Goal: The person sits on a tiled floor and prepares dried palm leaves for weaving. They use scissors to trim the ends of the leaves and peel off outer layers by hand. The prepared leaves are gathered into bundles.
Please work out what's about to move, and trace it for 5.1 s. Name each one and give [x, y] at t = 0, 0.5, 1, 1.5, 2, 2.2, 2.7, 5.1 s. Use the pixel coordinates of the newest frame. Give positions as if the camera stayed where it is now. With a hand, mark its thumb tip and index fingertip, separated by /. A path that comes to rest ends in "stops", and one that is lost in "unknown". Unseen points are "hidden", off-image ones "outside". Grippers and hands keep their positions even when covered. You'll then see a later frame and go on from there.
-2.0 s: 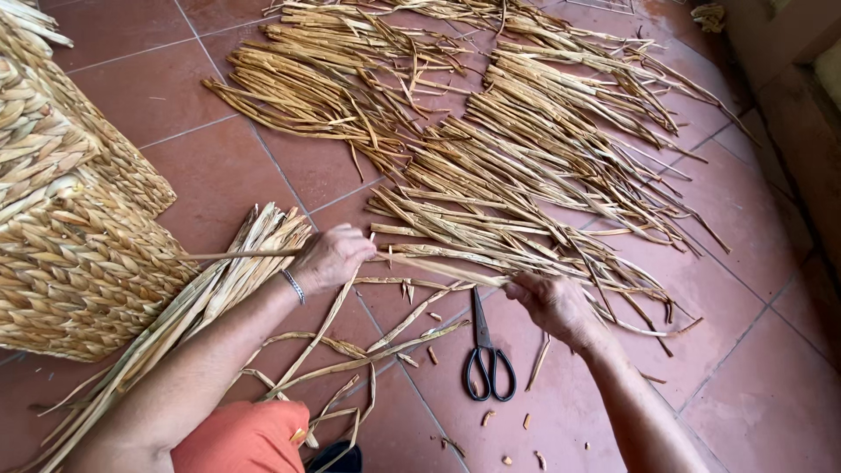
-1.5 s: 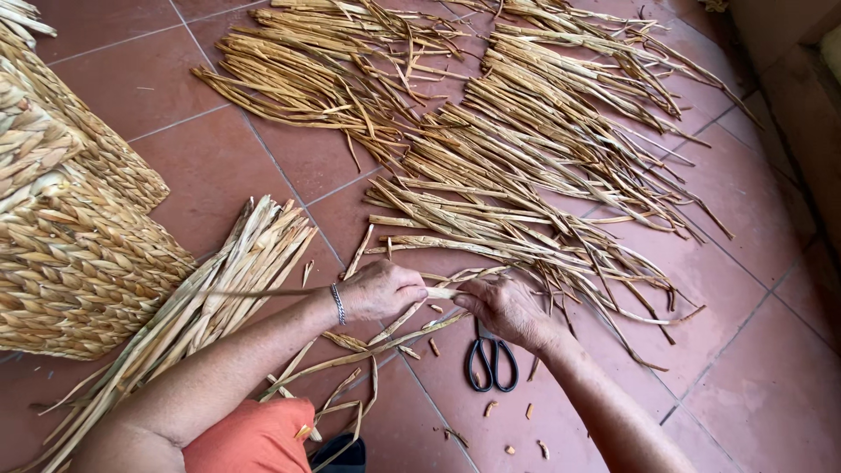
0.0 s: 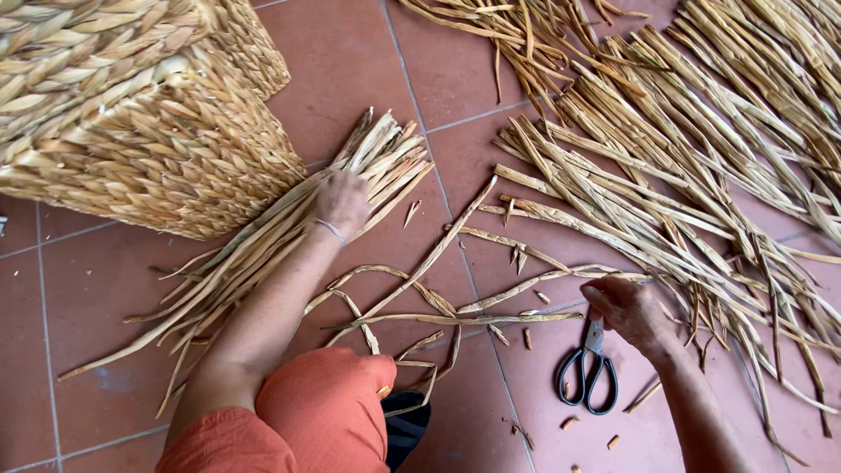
small bunch of dried leaves: hidden hidden hidden [611, 203] [532, 265] [546, 269] [576, 299] hidden
left hand: [369, 203]/[363, 187] [427, 227]/[426, 226] [420, 221]/[421, 215] [508, 255]/[517, 274] [554, 252]/[572, 250] [556, 279]/[560, 289] [580, 320]/[595, 317] [365, 268]/[365, 257]
right hand: [586, 291]/[585, 293] [593, 295]/[594, 294] [546, 270]/[549, 259] [593, 237]/[592, 247] [537, 317]/[533, 301] [607, 285]/[582, 264] [645, 270]/[621, 251] unknown

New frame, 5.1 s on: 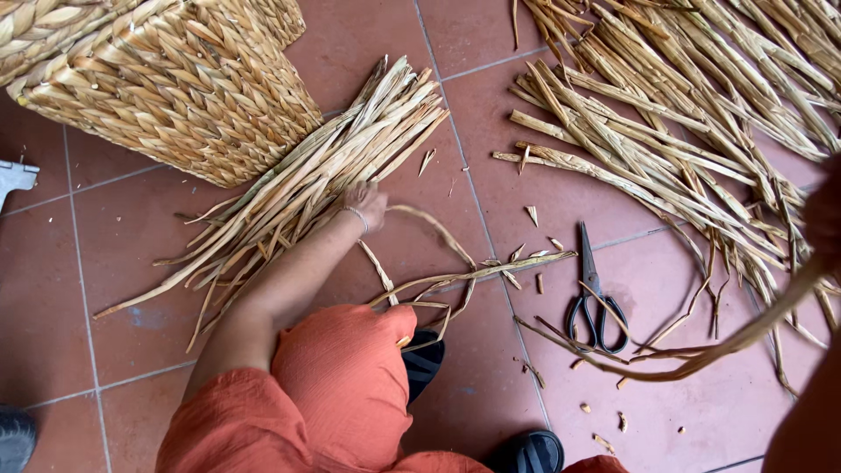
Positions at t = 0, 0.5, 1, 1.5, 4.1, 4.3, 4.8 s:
small bunch of dried leaves: hidden [577, 267] [698, 249] [840, 255] hidden [715, 273] [723, 292]
left hand: [381, 213]/[381, 202] [510, 210]/[509, 197] [484, 215]/[486, 213] [447, 282]/[445, 279] [384, 255]/[379, 244] [407, 292]/[404, 284] [494, 198]/[489, 196]

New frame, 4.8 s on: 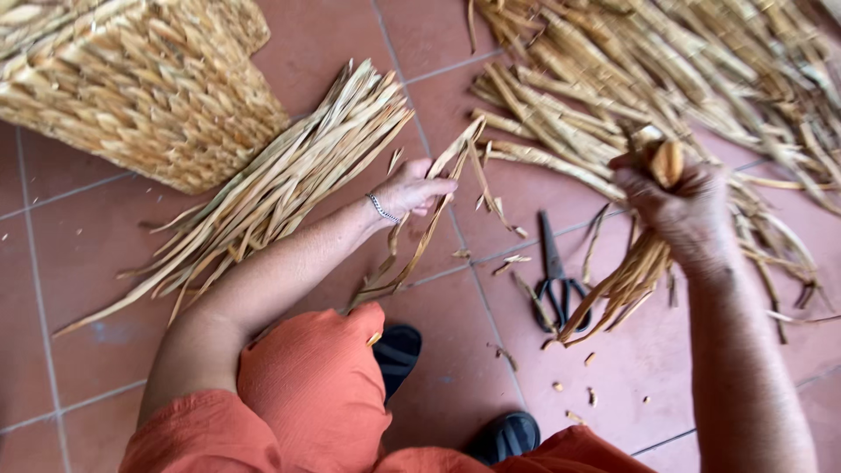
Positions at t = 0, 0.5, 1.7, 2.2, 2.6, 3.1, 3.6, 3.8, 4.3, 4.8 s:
small bunch of dried leaves: [647, 250] [657, 213] [789, 197] [649, 195] [665, 188] [640, 191] [635, 179] [630, 184] [720, 141] [752, 143]
left hand: [453, 188]/[449, 187] [611, 58]/[596, 53] [604, 31]/[615, 33] [599, 172]/[609, 170] [659, 93]/[661, 89] [667, 90]/[672, 80] [666, 110]/[664, 113] [661, 117]/[664, 101] [679, 192]/[684, 147] [630, 222]/[672, 139]
right hand: [619, 172]/[619, 164] [622, 139]/[620, 139] outside [757, 90]/[743, 94] [726, 95]/[719, 98] [680, 100]/[683, 111] [717, 84]/[717, 91] [702, 85]/[684, 91] outside outside

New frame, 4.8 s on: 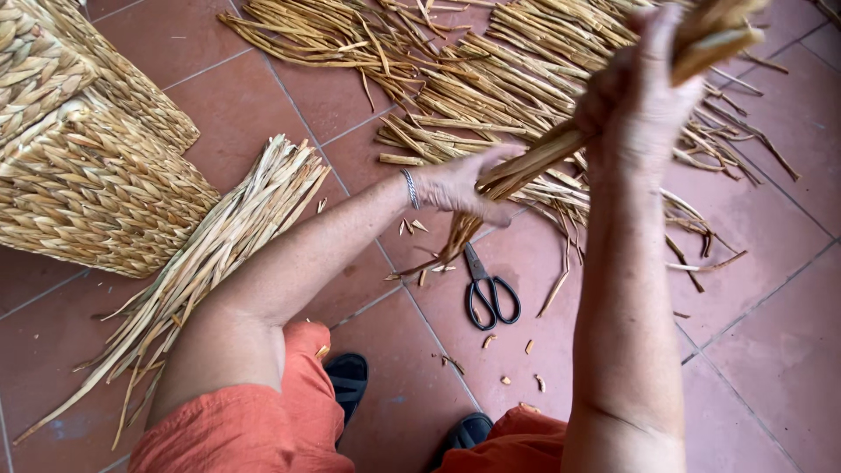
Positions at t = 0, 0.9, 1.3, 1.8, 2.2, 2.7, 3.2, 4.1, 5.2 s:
black-handled scissors: [484, 285] [489, 282] [490, 267] [447, 234] [438, 246] [427, 237] [422, 243] [412, 249] [363, 264]
small bunch of dried leaves: [559, 145] [347, 89] [335, 80] [346, 78] [352, 80] [359, 84] [350, 87] [346, 87] [314, 88]
left hand: [509, 227]/[525, 155] outside/[330, 14] outside/[288, 4] outside/[308, 8] outside/[321, 11] outside/[324, 1] outside outside/[305, 6] outside
right hand: [666, 12]/[632, 43] [497, 292]/[503, 279] [496, 280]/[512, 259] [450, 260]/[475, 223] [445, 262]/[466, 243] [433, 251]/[463, 227] [434, 258]/[456, 243] [431, 262]/[449, 252] [410, 277]/[426, 256]

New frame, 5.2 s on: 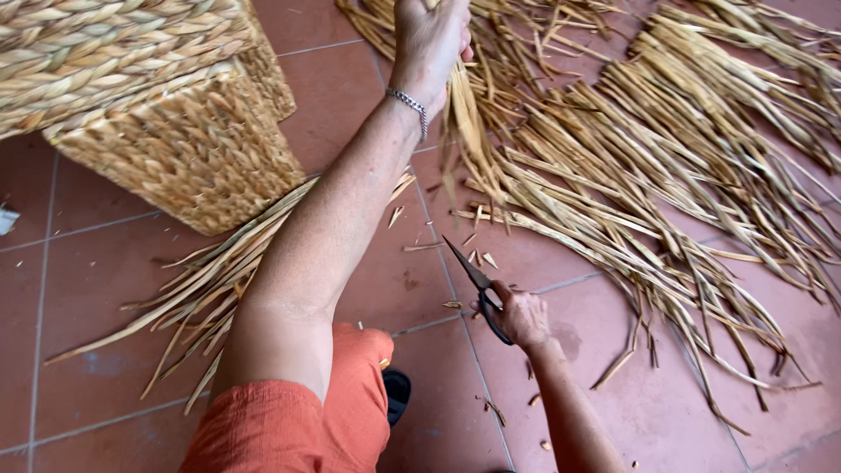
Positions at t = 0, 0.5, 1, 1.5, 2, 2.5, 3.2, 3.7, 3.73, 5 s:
large bundle of pale dried leaves: [243, 256] [243, 256] [289, 194] [293, 195] [299, 214] [328, 262] [347, 270] [357, 267] stops
small bunch of dried leaves: [463, 105] [296, 175] hidden hidden hidden hidden hidden hidden hidden hidden
thin dried leaf strand: hidden hidden hidden hidden hidden hidden [431, 271] [482, 255] [483, 256] [450, 307]
left hand: outside/[459, 11] [361, 155]/[350, 151] [383, 197]/[351, 148] [374, 220]/[353, 159] [371, 215]/[360, 180] [401, 284]/[404, 227] [399, 280]/[403, 230] [418, 275]/[407, 227] [418, 275]/[408, 228] [424, 274]/[391, 222]
right hand: [477, 301]/[495, 284] [495, 312]/[511, 295] [497, 324]/[507, 302] [503, 328]/[510, 299] [500, 317]/[510, 298] [420, 284]/[415, 288] [421, 259]/[421, 265] [487, 254]/[487, 255] [488, 255]/[489, 256] [457, 286]/[450, 287]

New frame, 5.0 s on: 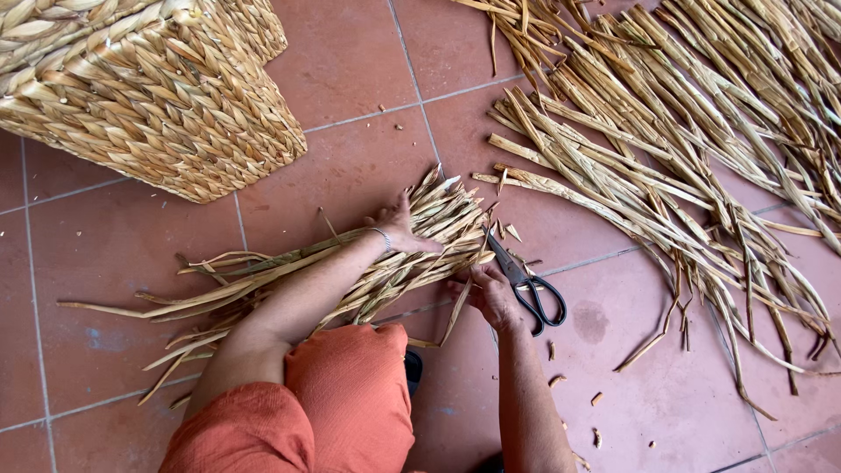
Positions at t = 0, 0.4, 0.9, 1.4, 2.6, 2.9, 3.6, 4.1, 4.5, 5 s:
large bundle of pale dried leaves: [361, 265] [351, 258] [362, 259] [374, 286] [343, 265] [335, 253] [352, 294] [332, 274] [336, 273] [347, 279]
thin dried leaf strand: [467, 289] [462, 276] [509, 298] [455, 260] [441, 293] [436, 277] [495, 250] [448, 255] [468, 248] [437, 272]
left hand: [439, 253]/[401, 189] [427, 265]/[422, 199] [408, 222]/[402, 201] [424, 264]/[438, 232] [437, 238]/[434, 227] [411, 284]/[444, 249] [415, 340]/[445, 286] [423, 311]/[442, 262] [442, 276]/[439, 264] [442, 263]/[434, 241]
right hand: [475, 266]/[467, 266] [470, 255]/[455, 250] [547, 245]/[543, 246] [438, 255]/[434, 250] [445, 284]/[430, 260] [444, 266]/[446, 260] [470, 270]/[468, 273] [444, 247]/[444, 258] [461, 243]/[455, 252] [446, 281]/[443, 267]

